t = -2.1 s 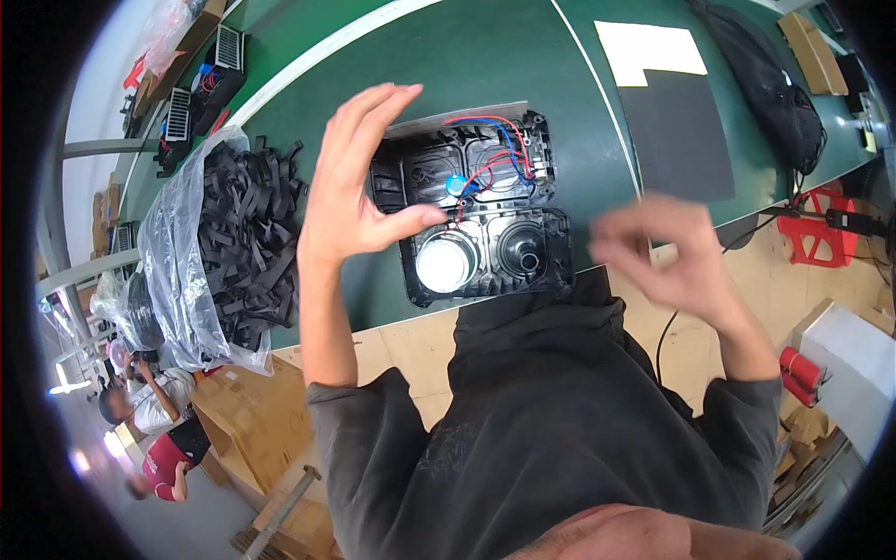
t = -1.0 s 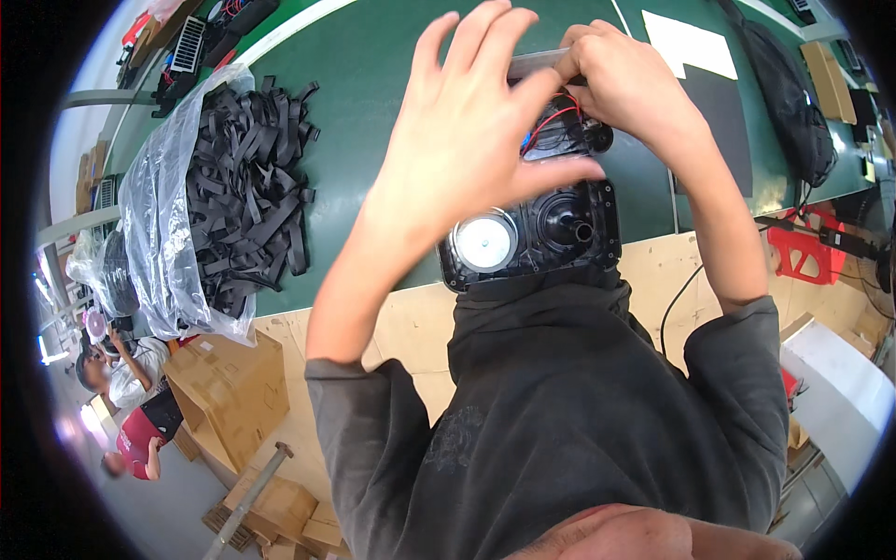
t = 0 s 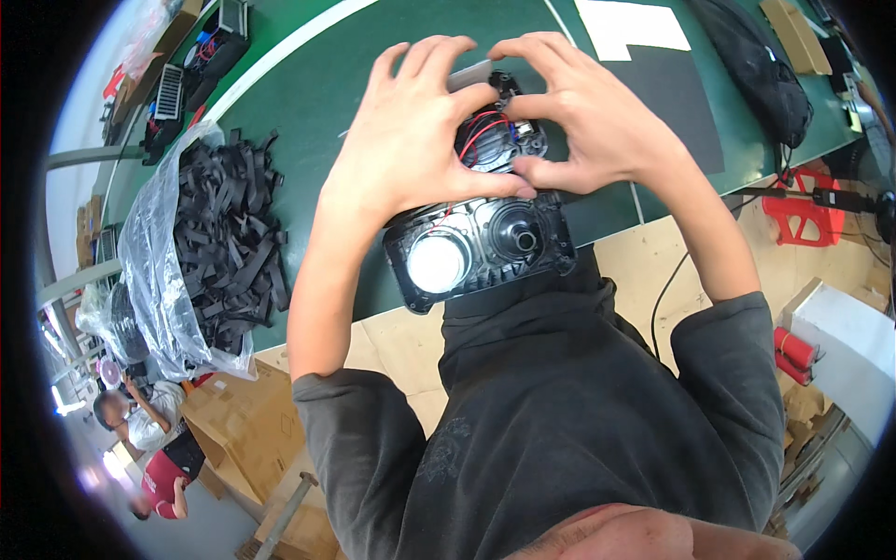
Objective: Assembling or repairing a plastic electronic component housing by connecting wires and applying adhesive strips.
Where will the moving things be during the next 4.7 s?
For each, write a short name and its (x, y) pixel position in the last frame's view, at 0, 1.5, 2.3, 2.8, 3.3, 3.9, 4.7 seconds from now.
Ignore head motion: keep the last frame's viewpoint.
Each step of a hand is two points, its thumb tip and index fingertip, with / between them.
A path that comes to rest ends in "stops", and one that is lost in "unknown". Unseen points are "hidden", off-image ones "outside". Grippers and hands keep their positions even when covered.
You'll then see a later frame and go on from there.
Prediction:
black two-part speaker housing with wires: (469, 189) (465, 175) (462, 180) (459, 177) (464, 170) (463, 163) (463, 161)
left hand: (511, 185)/(483, 89) (509, 153)/(470, 82) (523, 180)/(480, 94) (480, 278)/(436, 151) (471, 141)/(449, 96) (475, 107)/(471, 106) (480, 114)/(474, 112)
right hand: (524, 155)/(518, 110) (523, 105)/(517, 79) (513, 128)/(509, 101) (496, 123)/(501, 99) (456, 107)/(494, 79) (620, 39)/(609, 28) (641, 58)/(631, 39)

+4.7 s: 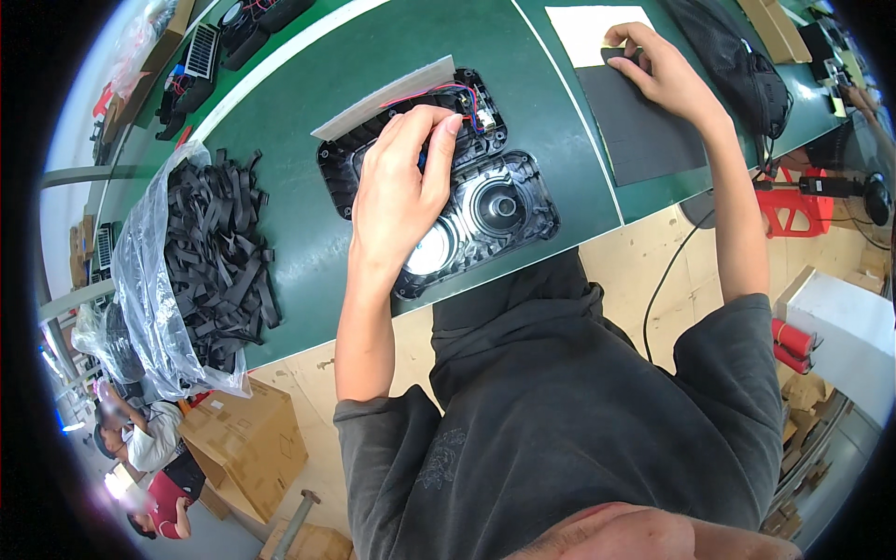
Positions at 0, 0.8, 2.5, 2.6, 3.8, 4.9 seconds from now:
black adhesive foam sheet on pale backing: (633, 98) (618, 89) (609, 95) stops
small black adhesive strip: (613, 53) (617, 50) (463, 130) (463, 131) (471, 123) (476, 116)
right hand: (615, 60)/(605, 42) (621, 54)/(626, 47) (473, 146)/(461, 120) (475, 149)/(462, 122) (478, 131)/(465, 116) (491, 118)/(488, 101)

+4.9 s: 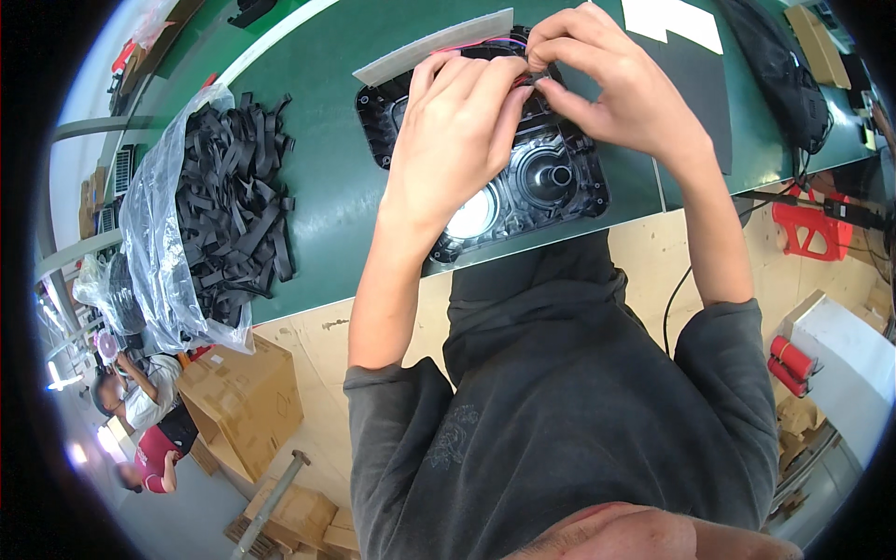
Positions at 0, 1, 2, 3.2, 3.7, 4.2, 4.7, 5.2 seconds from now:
black fabric strap loop: hidden hidden hidden hidden (252, 123) (260, 104) (286, 63) (512, 33)
left hand: (522, 94)/(521, 77) (517, 106)/(520, 96) (503, 58)/(485, 43) (368, 177)/(349, 160) (274, 125)/(260, 123) (260, 100)/(252, 117) (256, 80)/(255, 69) (477, 69)/outside
right hand: (548, 81)/(547, 63) (553, 91)/(548, 83) (541, 46)/(531, 30) (510, 60)/(536, 58) (532, 30)/(551, 34) (512, 34)/(523, 35) (346, 74)/(333, 24) (546, 61)/(537, 39)

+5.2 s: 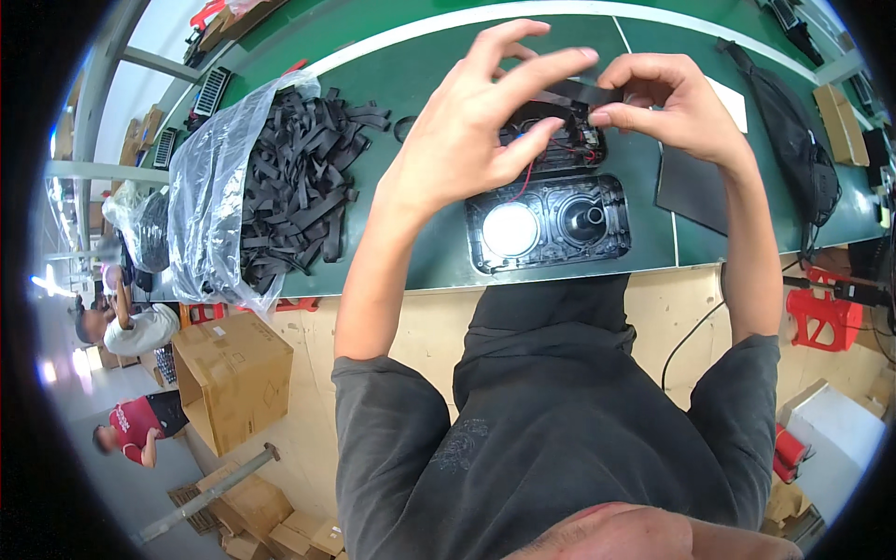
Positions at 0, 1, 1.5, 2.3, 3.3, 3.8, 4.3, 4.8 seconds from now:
black two-part speaker housing with wires: (540, 176) (539, 176) (543, 174) (545, 174) (547, 174) (538, 183) (542, 188) (544, 145)
black fabric strap loop: (577, 95) (595, 89) (590, 97) (597, 101) (604, 107) (599, 102) (587, 78) (484, 42)
left hand: (546, 118)/(568, 60) (569, 118)/(567, 105) (570, 119)/(573, 104) (572, 117)/(576, 108) (578, 125)/(580, 113) (486, 287)/(490, 182) (498, 294)/(483, 243) (531, 245)/(520, 213)
right hand: (598, 121)/(594, 103) (601, 101)/(591, 85) (595, 103)/(590, 94) (601, 111)/(592, 101) (624, 105)/(615, 96) (628, 100)/(613, 91) (637, 75)/(626, 54) (683, 9)/outside

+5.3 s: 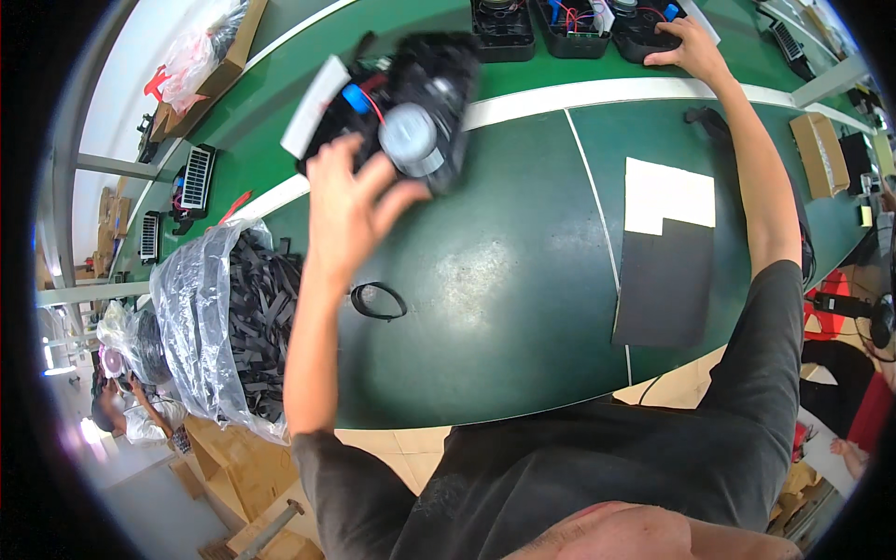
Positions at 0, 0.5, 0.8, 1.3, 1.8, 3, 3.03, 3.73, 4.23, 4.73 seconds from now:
black two-part speaker housing with wires: (389, 112) (368, 54) (337, 139) hidden hidden hidden hidden hidden hidden hidden
second black two-part speaker housing with wires: (655, 28) (697, 107) (531, 349) (472, 369) (484, 377) (488, 365) stops
left hand: (413, 196)/(381, 176) (424, 75)/(392, 51) (478, 375)/(504, 262) (496, 428)/(472, 358) (491, 301)/(499, 289) (472, 300)/(482, 283) (474, 300)/(483, 283) (488, 294)/(498, 282) (496, 293)/(514, 276) (515, 425)/(491, 369)
right hand: (649, 57)/(660, 27) (720, 95)/(726, 109) (608, 387)/(582, 329) (574, 394)/(552, 350) (531, 338)/(525, 303) (533, 267)/(526, 263) (533, 266)/(525, 261) (549, 311)/(544, 289) (535, 348)/(546, 307) (529, 359)/(545, 304)

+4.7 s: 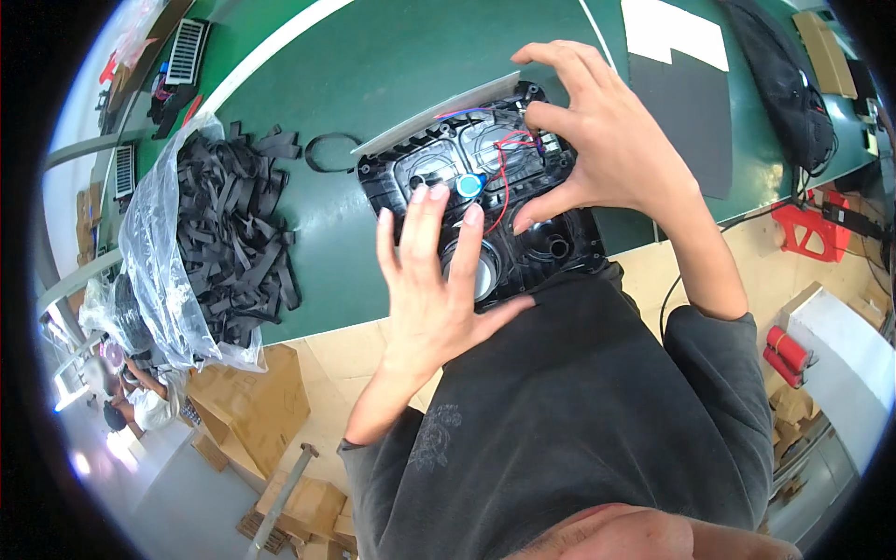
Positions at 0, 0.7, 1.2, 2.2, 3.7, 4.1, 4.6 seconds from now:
second black two-part speaker housing with wires: (483, 199) (485, 161) (483, 161) (482, 162) stops
second small black adhesive strip: hidden hidden (686, 58) (609, 86) (540, 110) (540, 113) (527, 110)
left hand: (519, 298)/(479, 197) (460, 220)/(434, 163) (509, 126)/(501, 99) (499, 124)/(496, 114) (514, 122)/(502, 116) (502, 122)/(501, 120) (499, 118)/(498, 116)
right hand: (529, 202)/(543, 125) (685, 44)/(675, 26) (685, 69)/(677, 46) (624, 93)/(627, 78) (545, 147)/(528, 111) (538, 148)/(528, 115) (532, 125)/(530, 106)

